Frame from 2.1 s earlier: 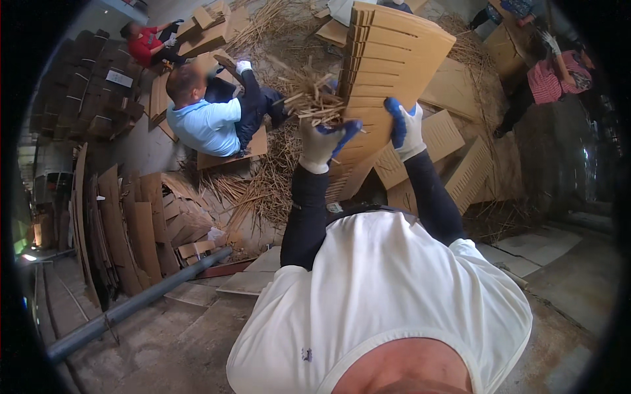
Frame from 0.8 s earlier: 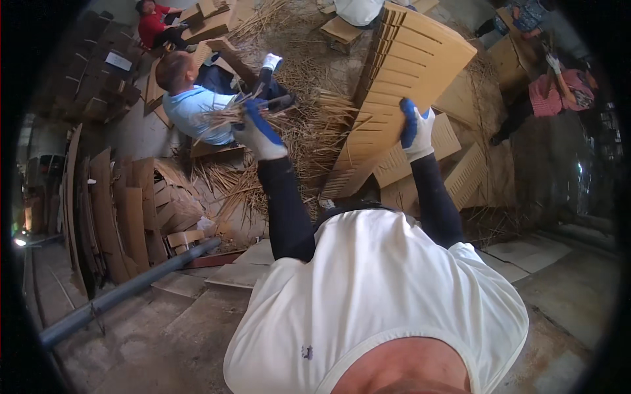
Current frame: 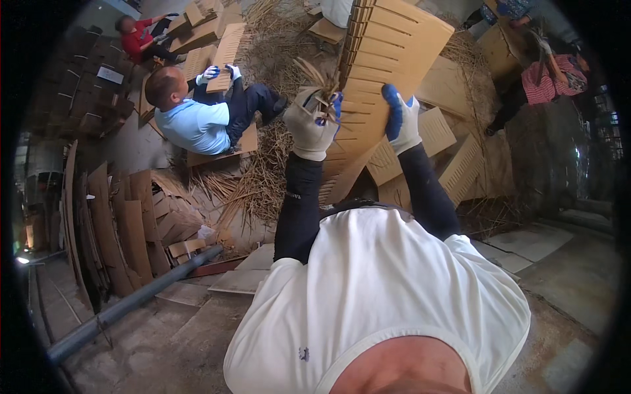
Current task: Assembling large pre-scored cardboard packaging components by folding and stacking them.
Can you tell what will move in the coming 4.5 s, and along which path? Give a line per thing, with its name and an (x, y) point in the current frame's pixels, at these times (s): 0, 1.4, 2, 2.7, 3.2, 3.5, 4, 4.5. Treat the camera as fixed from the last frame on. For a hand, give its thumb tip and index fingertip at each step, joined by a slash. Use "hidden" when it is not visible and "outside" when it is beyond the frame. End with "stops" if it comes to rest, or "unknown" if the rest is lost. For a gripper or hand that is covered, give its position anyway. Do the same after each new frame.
stack of slotted cardboard sheets: (375, 89) (368, 95) (372, 97) (372, 95) (390, 91) (394, 89) (377, 90) (396, 95)
bunch of thin cardboard strips: (317, 89) (310, 94) (270, 101) (301, 96) (325, 113) (334, 120) (326, 113) (354, 108)
left hand: (331, 96)/(328, 87) (317, 109)/(305, 93) (274, 94)/(262, 88) (304, 100)/(292, 92) (342, 138)/(323, 104) (349, 147)/(343, 122) (344, 139)/(334, 114) (369, 146)/(359, 108)
right hand: (387, 86)/(387, 76) (387, 95)/(385, 82) (391, 97)/(386, 86) (391, 97)/(389, 83) (418, 84)/(402, 68) (426, 83)/(404, 66) (419, 109)/(387, 85) (408, 108)/(382, 92)

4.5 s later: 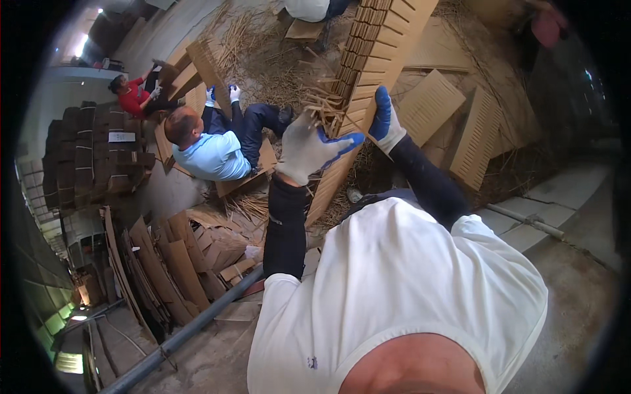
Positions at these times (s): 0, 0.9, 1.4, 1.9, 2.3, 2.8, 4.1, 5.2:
stack of slotted cardboard sheets: (363, 79) (352, 76) (332, 79) (332, 79) (336, 81) (341, 78) (355, 79) (351, 84)
bunch of thin cardboard strips: (323, 106) hidden hidden (286, 103) (277, 112) hidden hidden hidden
left hand: (350, 137)/(329, 105) (281, 115)/(269, 97) (288, 104)/(287, 93) (283, 103)/(276, 94) (269, 106)/(269, 101) (277, 93)/(274, 83) (301, 87)/(298, 76) (302, 97)/(296, 89)
right hand: (382, 86)/(355, 79) (363, 74)/(356, 65) (343, 81)/(334, 79) (342, 86)/(335, 78) (347, 86)/(338, 79) (352, 88)/(345, 82) (366, 89)/(359, 89) (362, 98)/(359, 91)

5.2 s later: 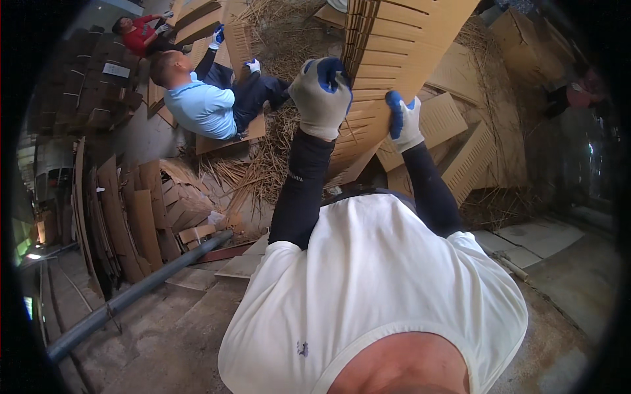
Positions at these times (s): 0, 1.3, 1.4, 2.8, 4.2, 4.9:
stack of slotted cardboard sheets: (383, 77) (391, 81) (391, 81) (367, 78) (366, 80) (374, 79)
bunch of thin cardboard strips: hidden (335, 80) (338, 80) (300, 87) (312, 95) (312, 97)
left hand: (336, 71)/(334, 61) (308, 83)/(300, 70) (313, 84)/(306, 70) (303, 80)/(306, 85) (295, 79)/(309, 76) (333, 87)/(329, 81)
right hand: (389, 93)/(387, 85) (411, 82)/(398, 73) (411, 82)/(399, 73) (381, 82)/(375, 76) (383, 83)/(374, 75) (384, 82)/(382, 73)

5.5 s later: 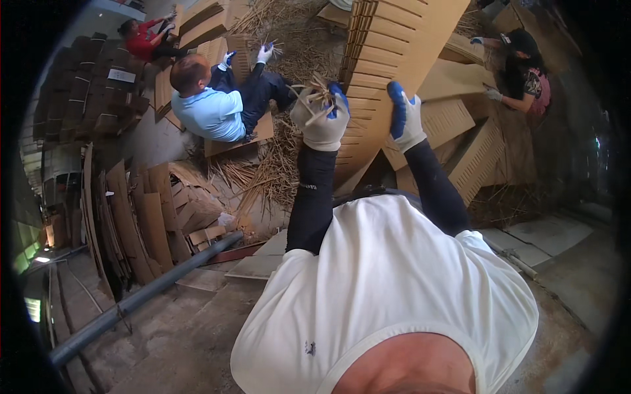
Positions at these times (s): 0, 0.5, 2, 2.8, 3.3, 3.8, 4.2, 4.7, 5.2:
stack of slotted cardboard sheets: (380, 79) (384, 85) (384, 88) (395, 83) (388, 68) (405, 71) (408, 89) (403, 85) (387, 84)
bunch of thin cardboard strips: (315, 98) (261, 107) (281, 98) hidden hidden hidden (352, 106) (349, 99) (325, 102)
left hand: (330, 88)/(326, 87) (260, 91)/(264, 88) (279, 107)/(269, 102) (355, 102)/(351, 88) (351, 103)/(345, 96) (327, 74)/(320, 73) (359, 135)/(331, 91) (366, 99)/(358, 88) (335, 101)/(327, 105)
right hand: (392, 83)/(387, 75) (400, 85)/(392, 80) (407, 83)/(393, 75) (413, 83)/(395, 75) (403, 87)/(390, 82) (419, 85)/(410, 76) (437, 84)/(417, 70) (427, 80)/(414, 70) (413, 79)/(402, 72)

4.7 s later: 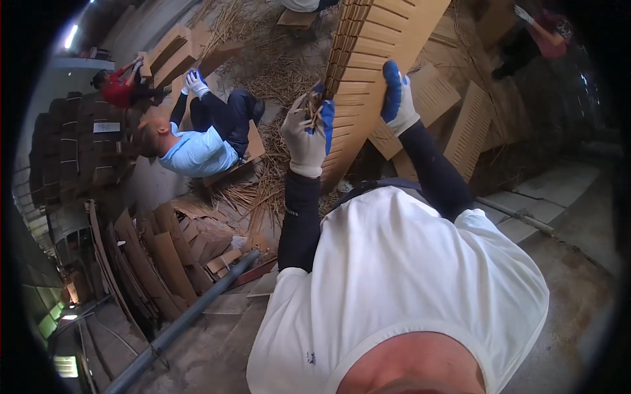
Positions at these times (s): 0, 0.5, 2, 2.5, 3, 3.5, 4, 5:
stack of slotted cardboard sheets: (365, 74) (349, 78) (347, 92) (347, 90) (347, 89) (362, 87) (358, 76) (290, 50)
bunch of thin cardboard strips: (312, 104) (292, 113) (296, 134) (268, 146) (290, 133) (314, 125) (292, 128) (245, 139)
left hand: (328, 100)/(318, 91) (302, 109)/(295, 116) (302, 141)/(302, 123) (256, 134)/(256, 131) (289, 130)/(285, 121) (318, 137)/(309, 116) (262, 152)/(260, 139) (286, 129)/(267, 113)
right hand: (388, 62)/(374, 56) (373, 66)/(361, 61) (367, 74)/(347, 73) (370, 73)/(353, 65) (372, 72)/(349, 71) (388, 78)/(362, 68) (376, 68)/(369, 66) (316, 114)/(321, 88)

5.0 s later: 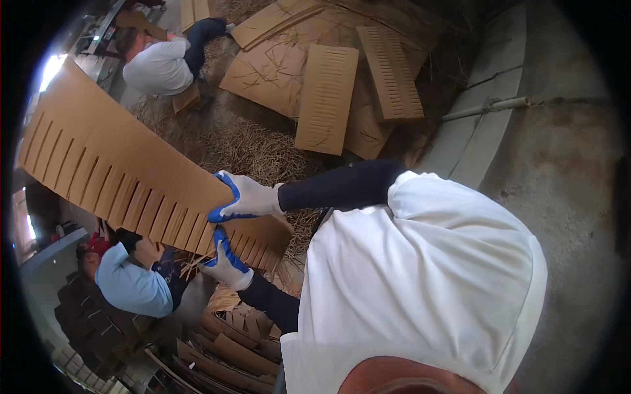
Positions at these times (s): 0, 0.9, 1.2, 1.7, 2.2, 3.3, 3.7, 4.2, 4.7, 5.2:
stack of slotted cardboard sheets: (163, 187) (198, 174) (214, 168) (203, 157) (176, 162) (173, 171) (175, 189) (212, 168) stops
bunch of thin cardboard strips: (195, 264) (208, 237) (195, 227) (201, 220) (185, 250) (195, 244) (197, 240) (200, 236) (207, 228) hidden
left hand: (215, 234)/(195, 232) (217, 220)/(199, 220) (186, 249)/(182, 234) (208, 219)/(206, 217) (189, 235)/(189, 226) (198, 233)/(192, 233) (187, 252)/(186, 231) (203, 221)/(197, 217) (184, 249)/(188, 230) (180, 207)/(186, 202)
right hand: (217, 217)/(210, 185) (223, 187)/(217, 175) (221, 166)/(217, 157) (231, 179)/(227, 167) (222, 198)/(216, 180) (220, 204)/(217, 185) (215, 209)/(213, 190) (228, 180)/(224, 169) (229, 178)/(227, 166) (233, 178)/(228, 168)

